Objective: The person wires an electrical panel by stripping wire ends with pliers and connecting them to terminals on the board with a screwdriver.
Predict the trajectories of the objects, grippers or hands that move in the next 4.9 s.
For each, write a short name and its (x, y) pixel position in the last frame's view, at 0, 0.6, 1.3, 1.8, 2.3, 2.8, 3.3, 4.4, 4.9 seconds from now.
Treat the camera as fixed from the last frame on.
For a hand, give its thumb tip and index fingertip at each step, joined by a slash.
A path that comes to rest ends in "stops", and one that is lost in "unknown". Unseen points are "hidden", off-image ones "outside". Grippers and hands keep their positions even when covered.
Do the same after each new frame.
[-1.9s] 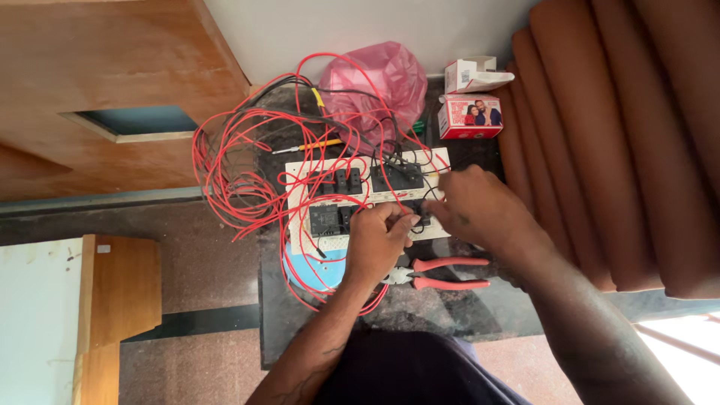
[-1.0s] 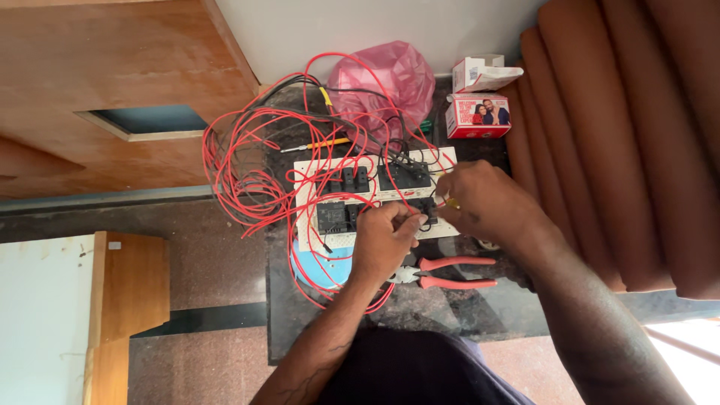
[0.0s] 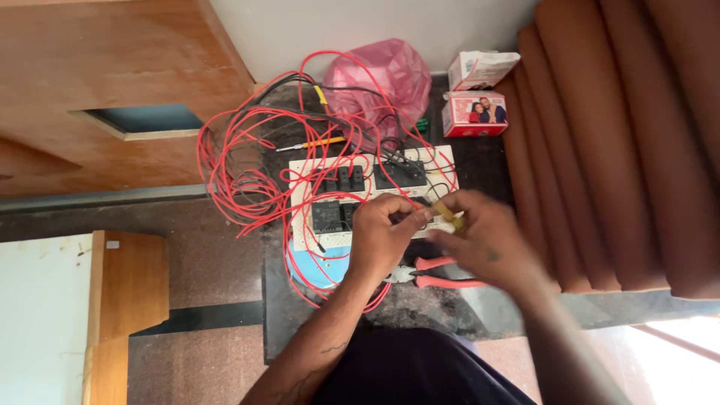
yellow-handled screwdriver: (448, 215) (477, 215) (453, 211) (459, 210) (470, 211) (468, 211) (472, 206) (467, 211) (465, 209)
long looped red wire: (447, 169) (460, 190) (444, 188) (438, 190) (439, 191) (449, 189) (457, 190) (453, 187) (452, 187)
left hand: (428, 212)/(419, 215) (425, 222)/(417, 215) (415, 229)/(411, 221) (417, 227)/(411, 224) (416, 227)/(412, 224) (426, 251)/(419, 251) (430, 247)/(435, 243) (409, 236)/(431, 244) (409, 236)/(431, 245)
right hand: (429, 234)/(437, 212) (456, 212)/(460, 211) (430, 211)/(436, 213) (432, 209)/(434, 214) (442, 210)/(445, 212) (450, 210)/(454, 210) (447, 210)/(450, 210) (443, 214)/(446, 212) (442, 214)/(445, 213)

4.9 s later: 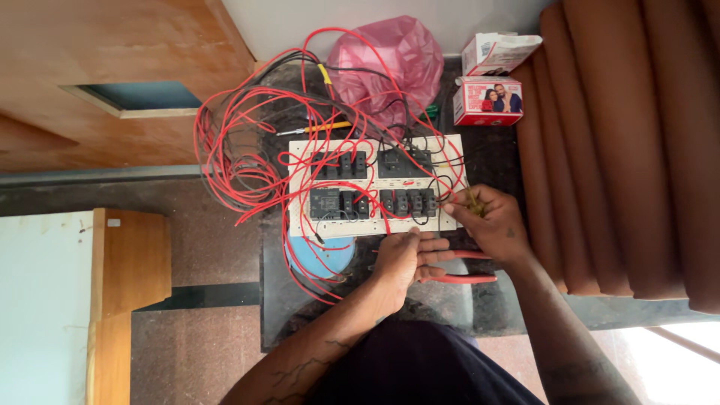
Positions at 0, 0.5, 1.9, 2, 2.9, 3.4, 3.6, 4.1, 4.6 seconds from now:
yellow-handled screwdriver: (474, 201) (474, 200) (475, 200) (472, 220) (436, 196) hidden hidden hidden hidden
long looped red wire: (461, 177) (461, 177) (445, 144) stops
right hand: (449, 205)/(452, 204) (447, 206)/(453, 206) (470, 214)/(464, 181) (464, 232)/(463, 212) (434, 212)/(438, 192) (433, 204)/(451, 195) (435, 206)/(442, 195) (438, 204)/(433, 182) (433, 205)/(456, 197)

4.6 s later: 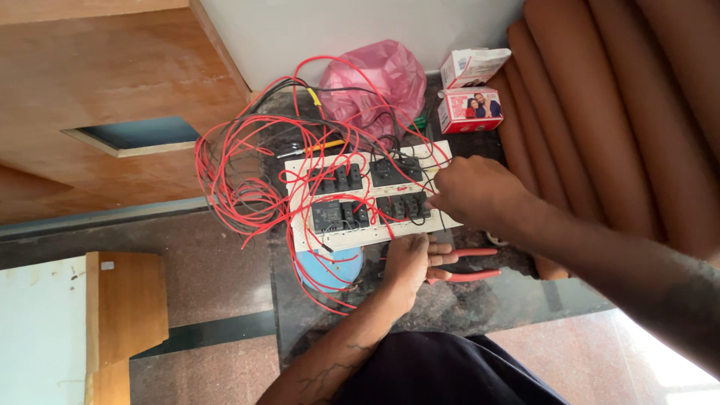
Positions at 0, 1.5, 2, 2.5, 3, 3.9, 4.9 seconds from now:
left hand: (422, 235)/(436, 245) (419, 237)/(434, 242) (419, 230)/(437, 243) (413, 231)/(434, 243) (414, 229)/(438, 242) (415, 229)/(439, 240) (382, 201)/(390, 211)
right hand: (438, 210)/(458, 201) (442, 207)/(453, 198) (452, 213)/(457, 209) (440, 216)/(445, 210) (443, 208)/(443, 200) (455, 212)/(457, 206) (431, 251)/(422, 237)

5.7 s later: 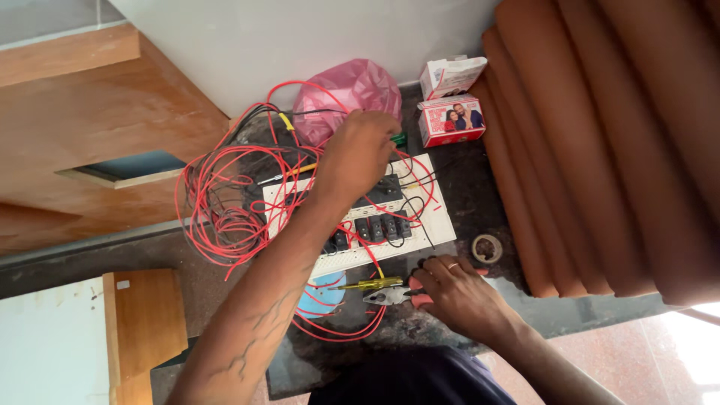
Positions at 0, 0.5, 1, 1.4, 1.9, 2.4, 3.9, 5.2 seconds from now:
red-handled pliers: (414, 292) (471, 299) (428, 244) (444, 243) (442, 240) (436, 235) (413, 269) (420, 270)
red wire with free end: hidden (397, 149) (384, 160) (389, 191) (393, 204) (401, 205) (387, 217) (387, 213)
left hand: (387, 143)/(395, 130) (387, 136)/(387, 135) (367, 178)/(373, 161) (379, 202)/(376, 196) (378, 214)/(378, 206) (395, 222)/(396, 215) (384, 229)/(379, 222) (400, 235)/(392, 242)
right hand: (419, 311)/(417, 278) (483, 316)/(469, 311) (432, 291)/(416, 261) (438, 288)/(432, 249) (432, 269)/(428, 263) (434, 261)/(441, 239) (422, 293)/(433, 251) (419, 293)/(424, 250)

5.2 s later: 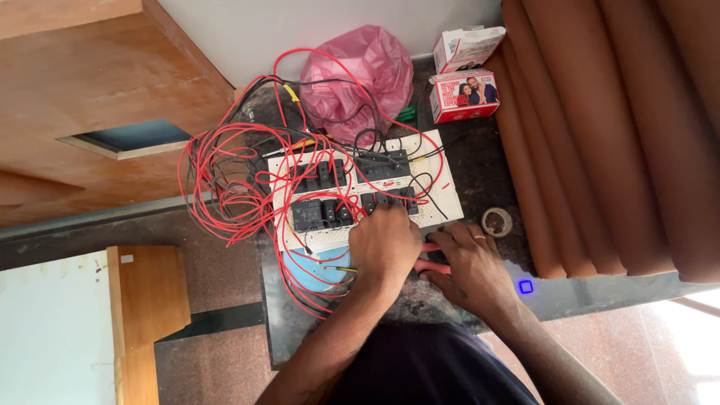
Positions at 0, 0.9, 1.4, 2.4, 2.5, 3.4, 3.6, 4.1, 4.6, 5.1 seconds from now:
red wire with free end: (396, 197) (397, 197) (397, 195) (398, 194) (398, 195) (399, 194) (410, 224) (403, 254) (404, 264) (400, 257)
left hand: (409, 220)/(400, 228) (407, 223)/(400, 224) (407, 221)/(398, 223) (406, 221)/(400, 227) (407, 221)/(399, 227) (409, 221)/(400, 224) (406, 232)/(400, 235) (398, 258)/(401, 254) (400, 269)/(401, 261) (399, 263)/(398, 255)
right hand: (426, 279)/(433, 236) (425, 280)/(434, 238) (424, 280)/(434, 236) (425, 278)/(434, 235) (425, 278)/(433, 235) (426, 277)/(431, 235) (421, 266)/(434, 229) (420, 255)/(417, 247) (417, 263)/(416, 269) (423, 262)/(415, 254)

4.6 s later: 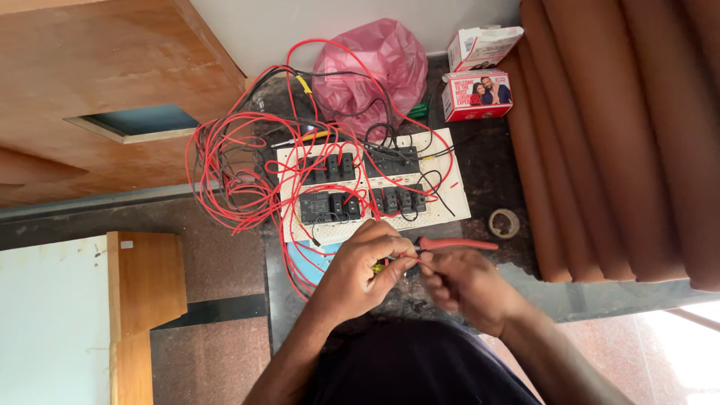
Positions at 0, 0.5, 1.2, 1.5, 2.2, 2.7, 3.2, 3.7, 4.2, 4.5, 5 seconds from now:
red wire with free end: (414, 259) (411, 251) (406, 237) (405, 235) (405, 225) (395, 211) (393, 223) (393, 242) (414, 216) (417, 214) (419, 214)
left hand: (412, 264)/(413, 255) (410, 257)/(409, 249) (405, 244)/(406, 239) (404, 240)/(405, 237) (403, 230)/(403, 226) (394, 217)/(393, 215) (389, 230)/(385, 220) (386, 253)/(386, 249) (404, 234)/(403, 217) (414, 227)/(412, 218) (417, 228)/(417, 218)
right hand: (426, 259)/(424, 265) (433, 258)/(426, 249) (416, 239)/(416, 255) (416, 252)/(423, 228) (415, 235)/(416, 219) (410, 227)/(412, 202) (407, 228)/(406, 233) (404, 234)/(404, 231) (421, 224)/(413, 222) stops

